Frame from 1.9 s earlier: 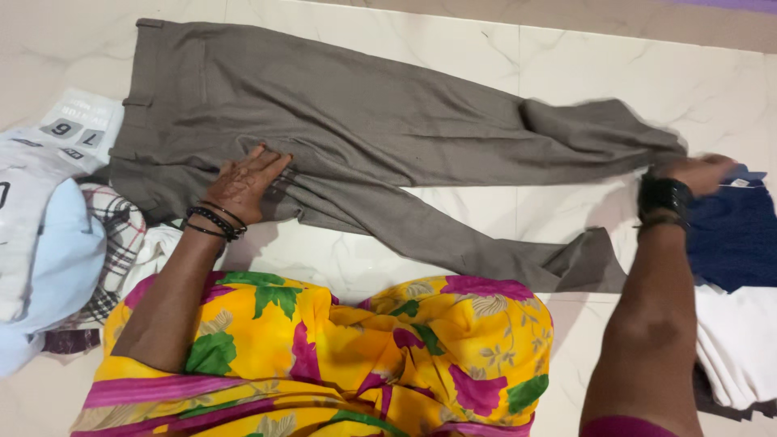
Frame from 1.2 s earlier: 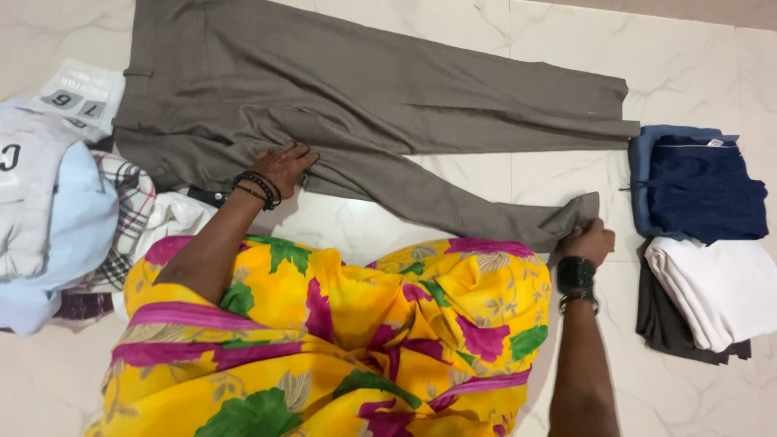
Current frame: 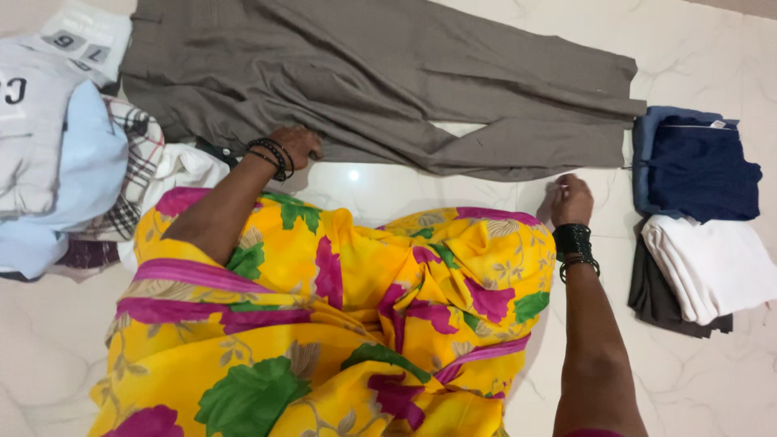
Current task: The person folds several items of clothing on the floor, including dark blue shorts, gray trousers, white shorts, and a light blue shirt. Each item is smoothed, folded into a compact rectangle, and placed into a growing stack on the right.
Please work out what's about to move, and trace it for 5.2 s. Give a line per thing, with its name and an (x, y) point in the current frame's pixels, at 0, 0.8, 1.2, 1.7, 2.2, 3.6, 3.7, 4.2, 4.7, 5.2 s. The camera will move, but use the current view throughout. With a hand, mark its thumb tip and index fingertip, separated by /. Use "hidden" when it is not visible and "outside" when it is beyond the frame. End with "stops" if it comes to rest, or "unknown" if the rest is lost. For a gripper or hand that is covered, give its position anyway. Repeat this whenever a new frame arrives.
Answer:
gray trousers: (364, 87) (363, 93) (364, 92) (373, 100) (373, 103) (394, 115) (395, 114) (389, 112) (387, 100) (385, 63)
left hand: (299, 156)/(320, 158) (312, 174)/(309, 172) (307, 176)/(305, 176) (310, 179)/(307, 177) (310, 170)/(306, 178) (193, 153)/(204, 147) (193, 153)/(201, 142) (167, 138)/(179, 124) (128, 105)/(152, 94) outside
right hand: (554, 185)/(556, 183) (534, 176)/(538, 156) (543, 165)/(547, 154) (566, 216)/(568, 212) (623, 147)/(637, 128) (522, 248)/(526, 232) (524, 243)/(527, 229) (575, 225)/(577, 220) (622, 199)/(622, 195) (641, 108)/(659, 87)

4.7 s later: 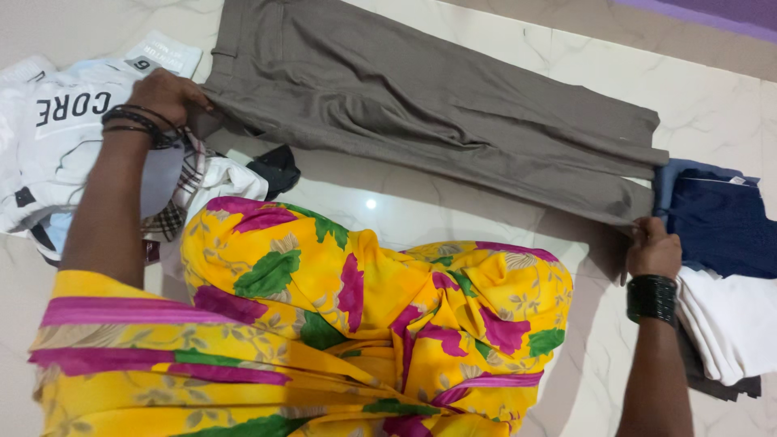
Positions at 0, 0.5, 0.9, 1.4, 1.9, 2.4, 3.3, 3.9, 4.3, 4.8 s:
gray trousers: (419, 121) (419, 89) (421, 86) (401, 112) (407, 115) (413, 116) (418, 117) (412, 119) (412, 123) (435, 138)
left hand: (186, 113)/(208, 105) (178, 9)/outside (280, 79)/(294, 63) (276, 111)/(286, 98) (354, 149)/(383, 129) (353, 156)/(382, 131) (354, 154)/(383, 132) (355, 155)/(383, 133) (353, 158)/(381, 135) (324, 135)/(346, 108)
right hand: (641, 229)/(641, 225) (661, 143)/(678, 125) (498, 134)/(513, 109) (486, 184)/(497, 163) (589, 185)/(619, 172) (681, 177)/(710, 189) (691, 191)/(670, 205) (643, 193)/(632, 204) (603, 206)/(591, 215) (628, 205)/(624, 210)

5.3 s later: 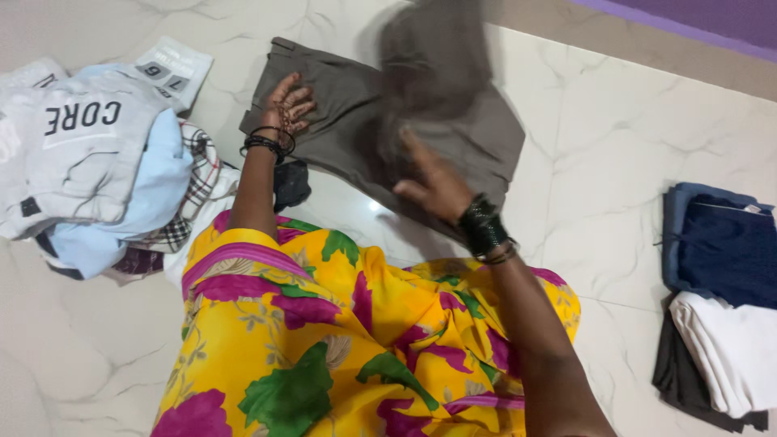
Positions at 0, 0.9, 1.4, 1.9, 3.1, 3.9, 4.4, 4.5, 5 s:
gray trousers: (413, 127) (414, 144) (424, 145) (416, 144) (410, 143) (406, 143) (407, 142) (409, 144) (418, 145)
left hand: (293, 88)/(306, 82) (317, 103)/(335, 107) (358, 97)/(373, 74) (348, 128)/(374, 95) (458, 227)/(489, 210) (469, 232)/(502, 225) (343, 152)/(379, 115) (346, 154)/(379, 117) (357, 154)/(389, 118)
right hand: (418, 183)/(428, 148) (518, 177)/(536, 173) (501, 181)/(525, 179) (463, 165)/(488, 139) (545, 169)/(541, 179) (539, 166)/(546, 163) (434, 169)/(458, 144) (453, 162)/(475, 138) (406, 148)/(424, 120)

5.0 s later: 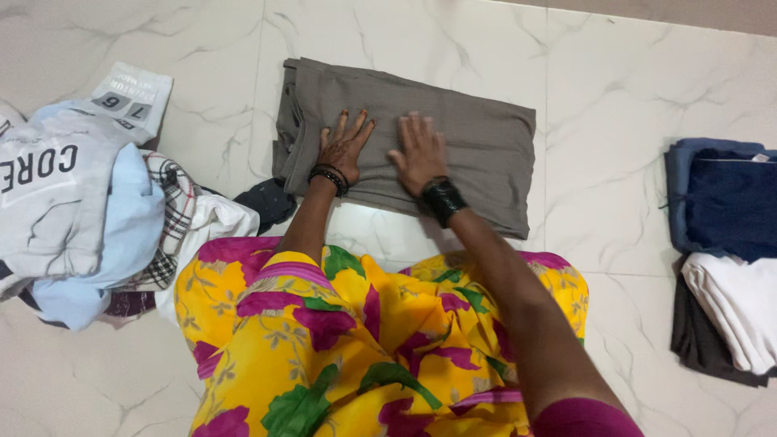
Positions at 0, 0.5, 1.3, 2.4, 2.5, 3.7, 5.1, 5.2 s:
gray trousers: (407, 146) (406, 144) (412, 144) (424, 149) (422, 150) (372, 146) (389, 148) (389, 147)
left hand: (344, 164)/(373, 122) (339, 165)/(370, 120) (379, 199)/(403, 183) (379, 208)/(414, 179) (375, 210)/(408, 176) (314, 152)/(336, 123) (357, 142)/(371, 120) (341, 141)/(355, 118)
right hand: (395, 150)/(409, 119) (496, 145)/(523, 129) (458, 204)/(466, 178) (543, 197)/(555, 202) (530, 184)/(552, 181) (412, 175)/(421, 157) (389, 198)/(406, 155) (403, 183)/(419, 150)

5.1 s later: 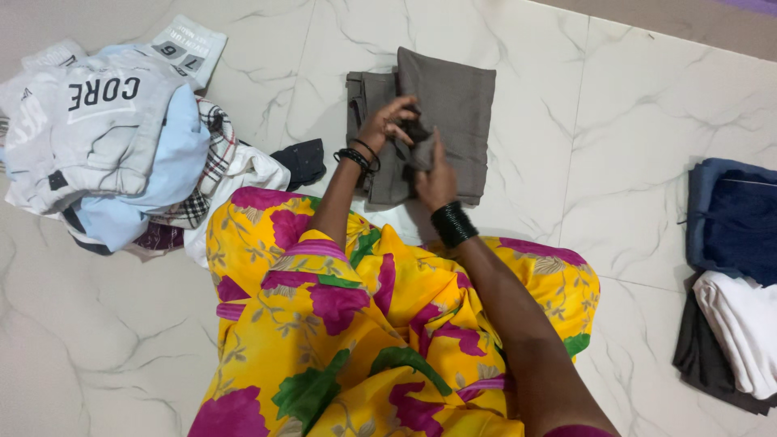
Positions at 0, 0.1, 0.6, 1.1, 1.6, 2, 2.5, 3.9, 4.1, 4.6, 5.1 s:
gray trousers: (425, 127) (425, 127) (417, 132) (415, 143) (412, 142) (407, 145) (410, 145) (446, 158) (431, 149) (498, 159) outside
left hand: (394, 118)/(411, 99) (377, 115)/(394, 95) (360, 106)/(371, 96) (352, 103)/(363, 89) (355, 129)/(375, 90) (442, 159)/(475, 137) (427, 140)/(473, 110) (376, 173)/(414, 138) (370, 170)/(408, 137) (369, 159)/(402, 132) (358, 158)/(392, 137)
right hand: (419, 175)/(441, 135) (434, 163)/(454, 133) (404, 190)/(378, 148) (368, 216)/(359, 169) (426, 173)/(433, 146) (422, 190)/(444, 161) (456, 211)/(454, 200) (479, 171)/(512, 144) (458, 168)/(468, 143) (537, 157)/(550, 113) outside

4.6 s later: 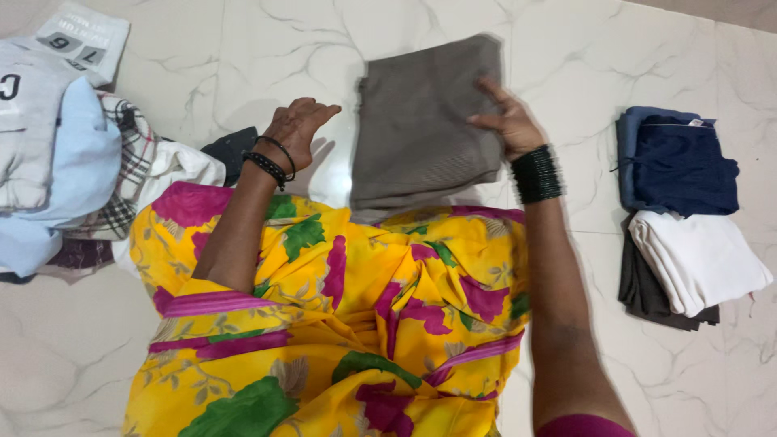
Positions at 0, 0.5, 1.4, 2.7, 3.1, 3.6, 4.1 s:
gray trousers: (427, 127) (712, 124) (643, 195) stops
white printed shorts: (27, 115) (27, 115) (27, 115) outside outside outside outside
left hand: (303, 142)/(334, 110) (293, 142)/(326, 117) (199, 145)/(212, 108) outside outside outside outside
right hand: (471, 123)/(480, 78) (722, 197)/(757, 184) (405, 202)/(402, 175) (403, 197)/(404, 183) stops

